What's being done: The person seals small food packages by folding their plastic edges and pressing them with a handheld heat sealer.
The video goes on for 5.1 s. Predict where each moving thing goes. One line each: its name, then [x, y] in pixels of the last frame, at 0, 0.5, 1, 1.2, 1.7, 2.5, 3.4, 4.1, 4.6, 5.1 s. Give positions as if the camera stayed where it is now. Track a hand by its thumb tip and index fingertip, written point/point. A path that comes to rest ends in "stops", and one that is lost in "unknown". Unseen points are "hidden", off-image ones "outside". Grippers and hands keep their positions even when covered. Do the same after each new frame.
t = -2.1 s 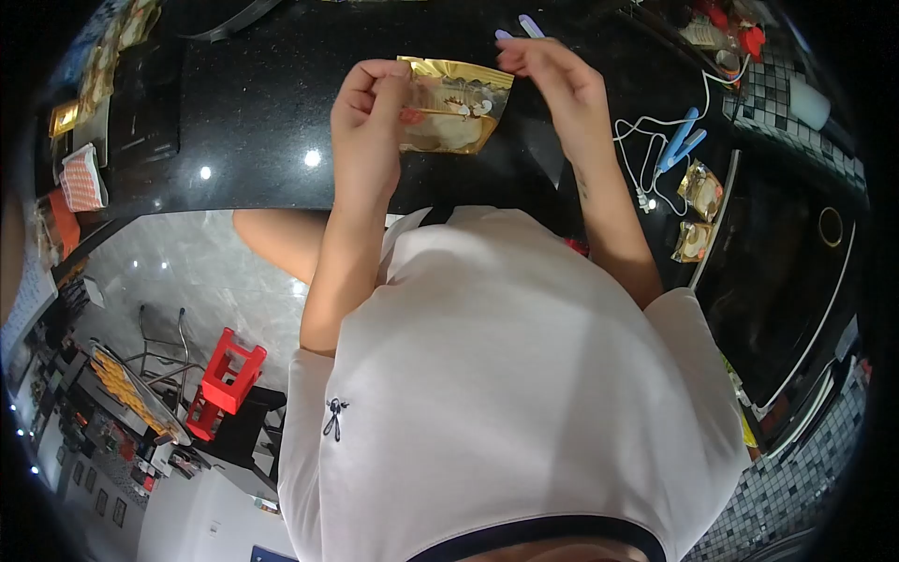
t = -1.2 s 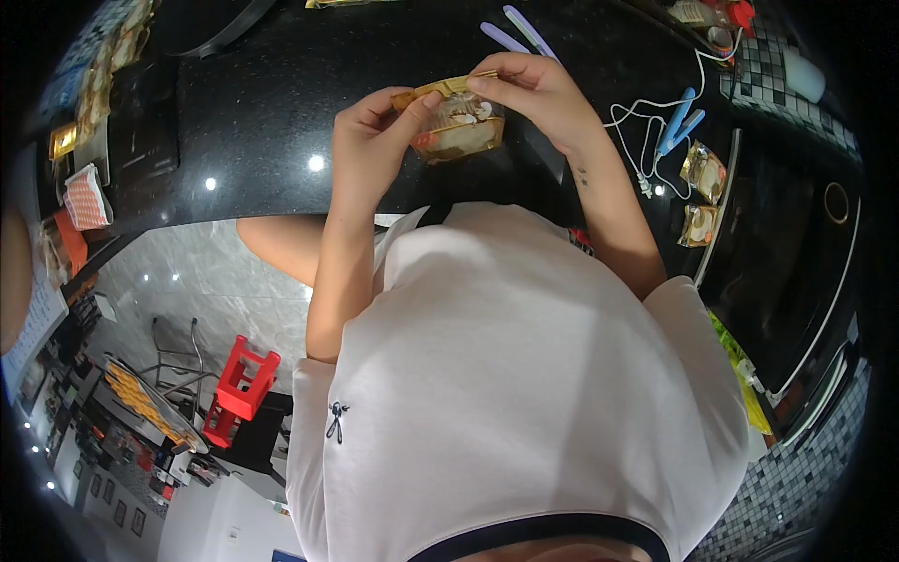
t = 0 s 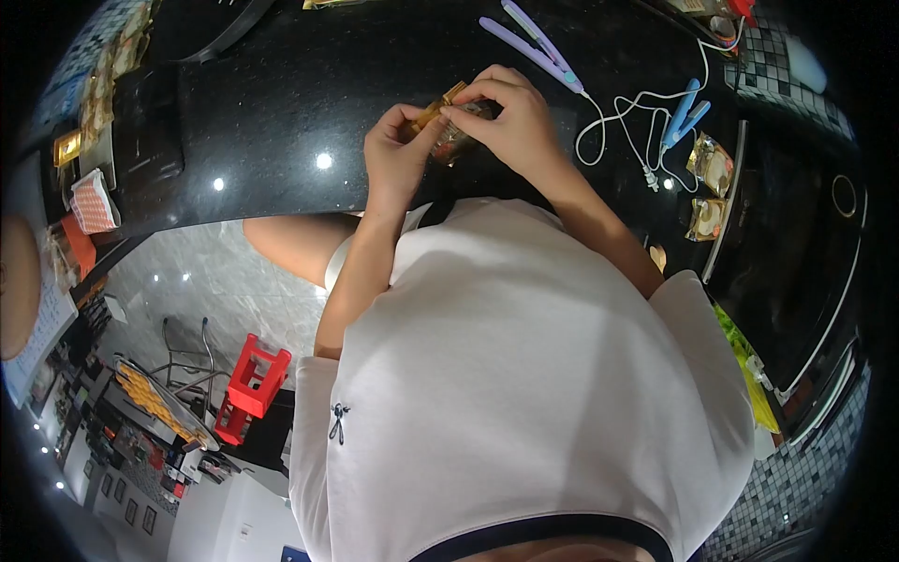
gold plastic food package: [449, 129] [456, 137] [452, 140] [454, 138] [454, 139] [464, 126] [475, 125] [464, 123] [460, 112] [460, 110]
left hand: [445, 118]/[439, 120] [431, 121]/[438, 117] [419, 116]/[425, 114] [429, 115]/[434, 110] [425, 113]/[429, 112] [431, 122]/[421, 111] [433, 113]/[431, 113] [422, 105]/[429, 111] [422, 99]/[428, 107] [422, 94]/[426, 105]
right hand: [455, 112]/[464, 100] [463, 122]/[467, 115] [467, 126]/[472, 119] [465, 127]/[471, 119] [465, 128]/[471, 123] [465, 90]/[460, 88] [489, 87]/[485, 87] [495, 92]/[491, 98] [491, 95]/[488, 93] [491, 89]/[490, 84]

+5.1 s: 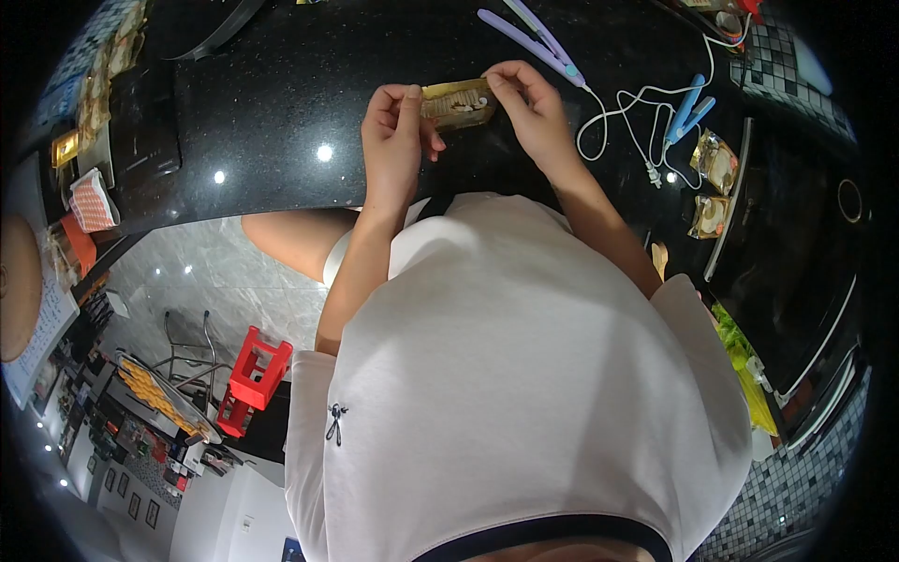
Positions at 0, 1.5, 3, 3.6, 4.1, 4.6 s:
purple handheld heat sealer: [537, 42] [508, 79] [519, 89] [495, 88] [518, 70] [498, 79]
left hand: [416, 89]/[421, 100] [413, 89]/[422, 98] [416, 89]/[423, 94] [417, 89]/[425, 95] [408, 70]/[416, 78] [420, 68]/[426, 73]
right hand: [489, 83]/[487, 78] [529, 91]/[522, 64] [537, 113]/[528, 78] [513, 103]/[513, 83] [534, 91]/[525, 66] [512, 94]/[516, 78]

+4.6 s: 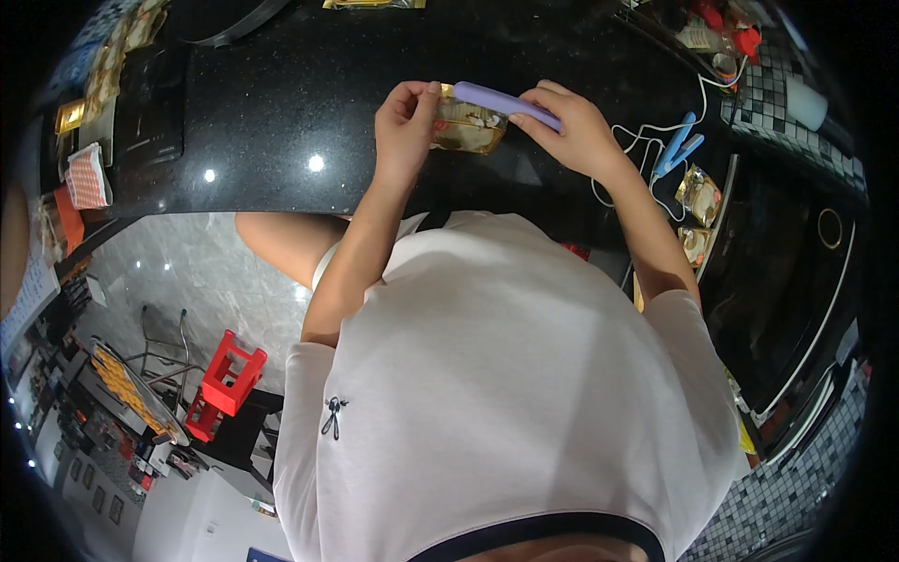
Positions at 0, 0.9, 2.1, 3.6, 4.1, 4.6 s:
gold plastic food package: [468, 124] [437, 102] [446, 115] [430, 130] [437, 126] [442, 128]
purple handheld heat sealer: [507, 105] [541, 74] [564, 83] [505, 102] [502, 104] [487, 102]
left hand: [435, 86]/[440, 92] [395, 88]/[402, 94] [438, 151]/[432, 134] [408, 114]/[410, 113] [402, 103]/[410, 102] [408, 100]/[416, 98]
right hand: [518, 120]/[523, 105] [540, 89]/[551, 87] [459, 117]/[460, 124] [526, 120]/[518, 86] [521, 124]/[519, 92] [506, 119]/[506, 95]

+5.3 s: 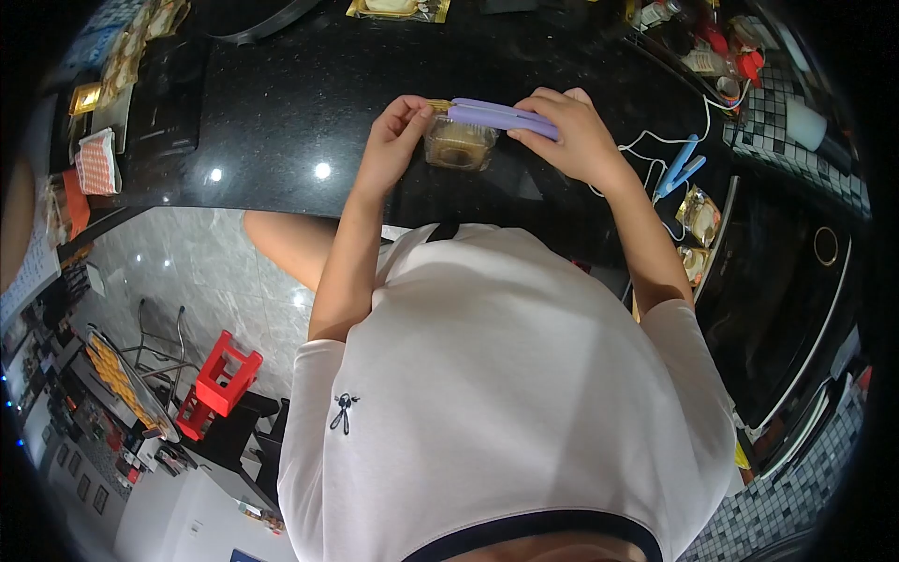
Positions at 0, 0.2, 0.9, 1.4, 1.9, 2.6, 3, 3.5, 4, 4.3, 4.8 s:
gold plastic food package: [459, 140] [461, 141] [433, 131] [444, 135] [442, 148] [457, 145] [457, 148] [462, 144] [462, 149] [464, 139] [472, 127]
purple handheld heat sealer: [504, 118] [505, 119] [569, 102] [544, 128] [496, 132] [516, 121] [504, 130] [532, 129] [510, 135] [514, 134] [536, 120]
left hand: [429, 109]/[434, 110] [429, 110]/[434, 110] [485, 140]/[476, 129] [462, 90]/[454, 92] [438, 101]/[439, 104] [439, 103]/[447, 110] [442, 104]/[450, 110] [440, 106]/[447, 112] [442, 106]/[450, 114] [485, 152]/[443, 103] [482, 164]/[440, 90]
right hand: [519, 134]/[522, 111] [520, 138]/[524, 115] [565, 119]/[578, 111] [546, 142]/[546, 138] [499, 151]/[507, 135] [527, 140]/[526, 139] [509, 146]/[516, 136] [543, 148]/[542, 141] [515, 150]/[523, 142] [521, 148]/[530, 144] [538, 140]/[546, 129]

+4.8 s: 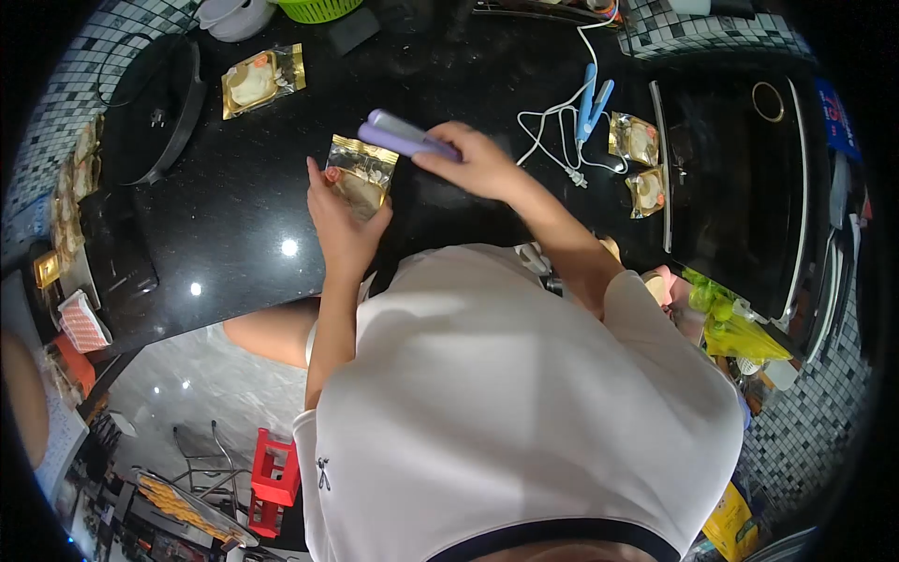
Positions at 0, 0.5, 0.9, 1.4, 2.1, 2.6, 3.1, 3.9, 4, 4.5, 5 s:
gold plastic food package: [358, 176] [333, 179] [328, 167] [309, 163] [334, 207] [333, 207] [339, 197] [340, 202] [343, 200] [343, 199] [320, 195]
purple handheld heat sealer: [410, 139] [446, 113] [443, 110] [442, 107] [395, 151] [353, 172] [363, 164] [379, 165] [372, 170] [361, 173] [365, 141]
left hand: [384, 203]/[314, 159] [354, 209]/[354, 152] [366, 184]/[351, 175] [346, 169]/[336, 159] [301, 207]/[303, 203] [298, 207]/[300, 202] [304, 189]/[305, 187] [305, 193]/[308, 190] [308, 193]/[311, 190] [308, 193]/[310, 189] [292, 206]/[294, 201]
right hand: [421, 157]/[428, 140] [449, 127]/[458, 126] [448, 125]/[454, 124] [447, 124]/[451, 118] [414, 171]/[397, 137] [377, 180]/[363, 155] [384, 173]/[379, 150] [400, 179]/[389, 152] [395, 181]/[384, 154] [378, 181]/[377, 159] [380, 162]/[380, 127]

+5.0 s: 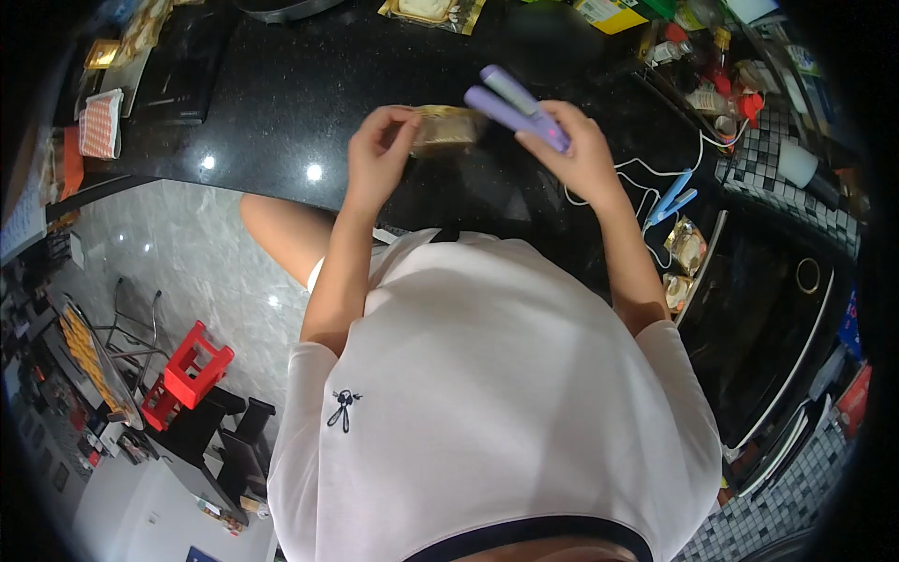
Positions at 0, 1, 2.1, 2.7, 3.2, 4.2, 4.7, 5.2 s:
gold plastic food package: [447, 129] [439, 142] [458, 158] [461, 158] [451, 157] [492, 100] [509, 49] [491, 28]
purple handheld heat sealer: [520, 112] [512, 143] [502, 139] [515, 147] [597, 123] stops
left hand: [416, 121]/[418, 119] [447, 93]/[446, 98] [462, 108]/[464, 117] [461, 110]/[466, 116] [438, 119]/[444, 126] [409, 107]/[422, 104] [367, 121]/[380, 119] [327, 110]/[339, 105]
right hand: [523, 138]/[537, 111] [517, 160]/[521, 148] [513, 149]/[509, 162] [526, 160]/[527, 163] [587, 124]/[611, 120] [528, 94]/[524, 94] [534, 70]/[528, 65] [528, 81]/[526, 77]

